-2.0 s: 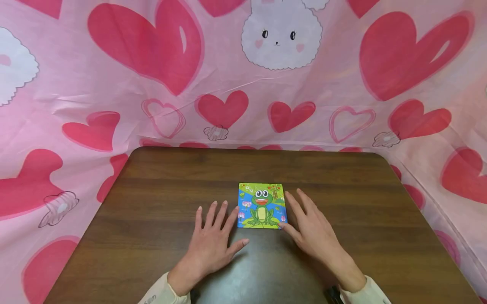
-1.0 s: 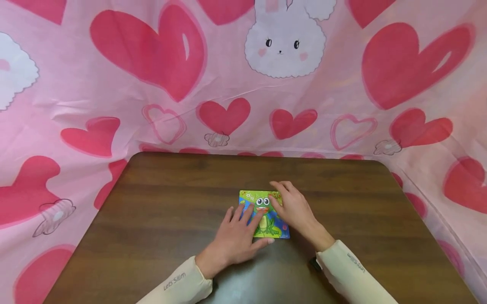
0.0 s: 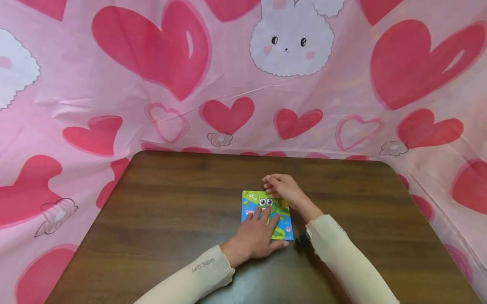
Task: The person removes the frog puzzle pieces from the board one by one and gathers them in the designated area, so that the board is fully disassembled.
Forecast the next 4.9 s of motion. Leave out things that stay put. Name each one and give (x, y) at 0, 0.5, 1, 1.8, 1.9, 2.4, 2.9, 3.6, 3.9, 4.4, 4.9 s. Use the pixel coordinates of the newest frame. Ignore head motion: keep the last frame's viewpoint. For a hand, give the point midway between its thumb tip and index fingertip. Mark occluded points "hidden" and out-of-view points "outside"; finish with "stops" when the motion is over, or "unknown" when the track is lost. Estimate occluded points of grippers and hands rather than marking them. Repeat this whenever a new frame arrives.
right hand: (265, 180) (258, 181) (251, 181) (247, 184) (246, 185) (246, 189) (249, 192) (249, 187) (249, 188) (248, 190) (244, 190)

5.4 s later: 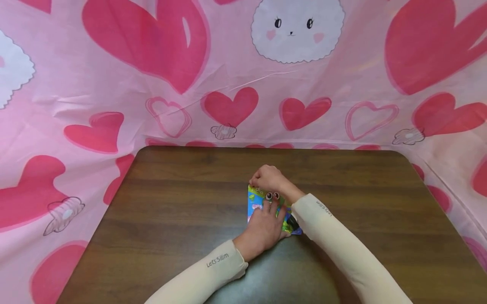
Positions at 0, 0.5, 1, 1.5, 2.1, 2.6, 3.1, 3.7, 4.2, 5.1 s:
green and blue corner puzzle piece: (256, 193) (257, 192) (258, 192) (259, 192) (263, 188) (282, 183) (307, 182) (328, 189) (325, 194) (324, 194)
right hand: (251, 185) (253, 186) (253, 187) (254, 187) (257, 181) (274, 173) (300, 172) (322, 178) (319, 184) (322, 183)

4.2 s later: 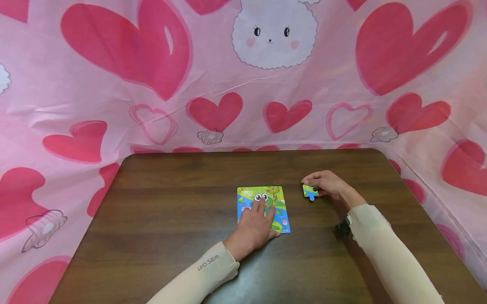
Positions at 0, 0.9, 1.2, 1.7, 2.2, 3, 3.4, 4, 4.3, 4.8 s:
left hand: (277, 222) (277, 222) (277, 222) (277, 222) (280, 224) (287, 228) stops
right hand: (304, 182) (307, 182) (313, 180) (314, 171) (301, 170) (270, 177) (264, 178) (256, 179) (249, 180) (250, 179)

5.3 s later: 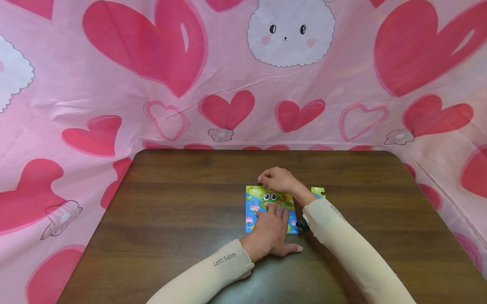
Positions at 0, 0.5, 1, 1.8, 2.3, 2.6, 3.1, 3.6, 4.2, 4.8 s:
right hand: (259, 181) (259, 182) (260, 185) (270, 188) stops

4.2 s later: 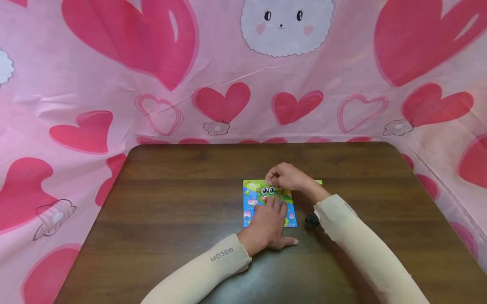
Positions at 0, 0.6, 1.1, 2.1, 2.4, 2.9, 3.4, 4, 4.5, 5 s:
frog eyes puzzle piece: (268, 188) (267, 188) (269, 189) (261, 174) (269, 172) (293, 165) (326, 167) (345, 182) (342, 186) (340, 187)
right hand: (270, 184) (268, 182) (268, 186) (261, 169) (267, 165) (292, 158) (323, 159) (341, 174) (340, 178) (344, 179)

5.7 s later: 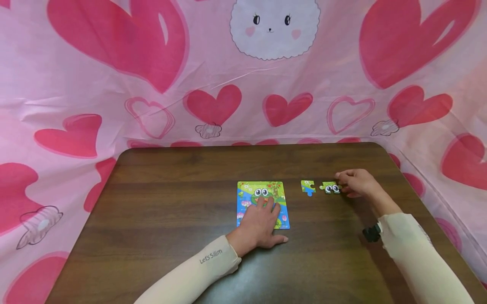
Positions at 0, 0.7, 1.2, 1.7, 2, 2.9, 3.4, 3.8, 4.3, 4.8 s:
right hand: (339, 176) (337, 168) (313, 165) (296, 171) (289, 174) (280, 177) (277, 178) (276, 182) (276, 180) (282, 172)

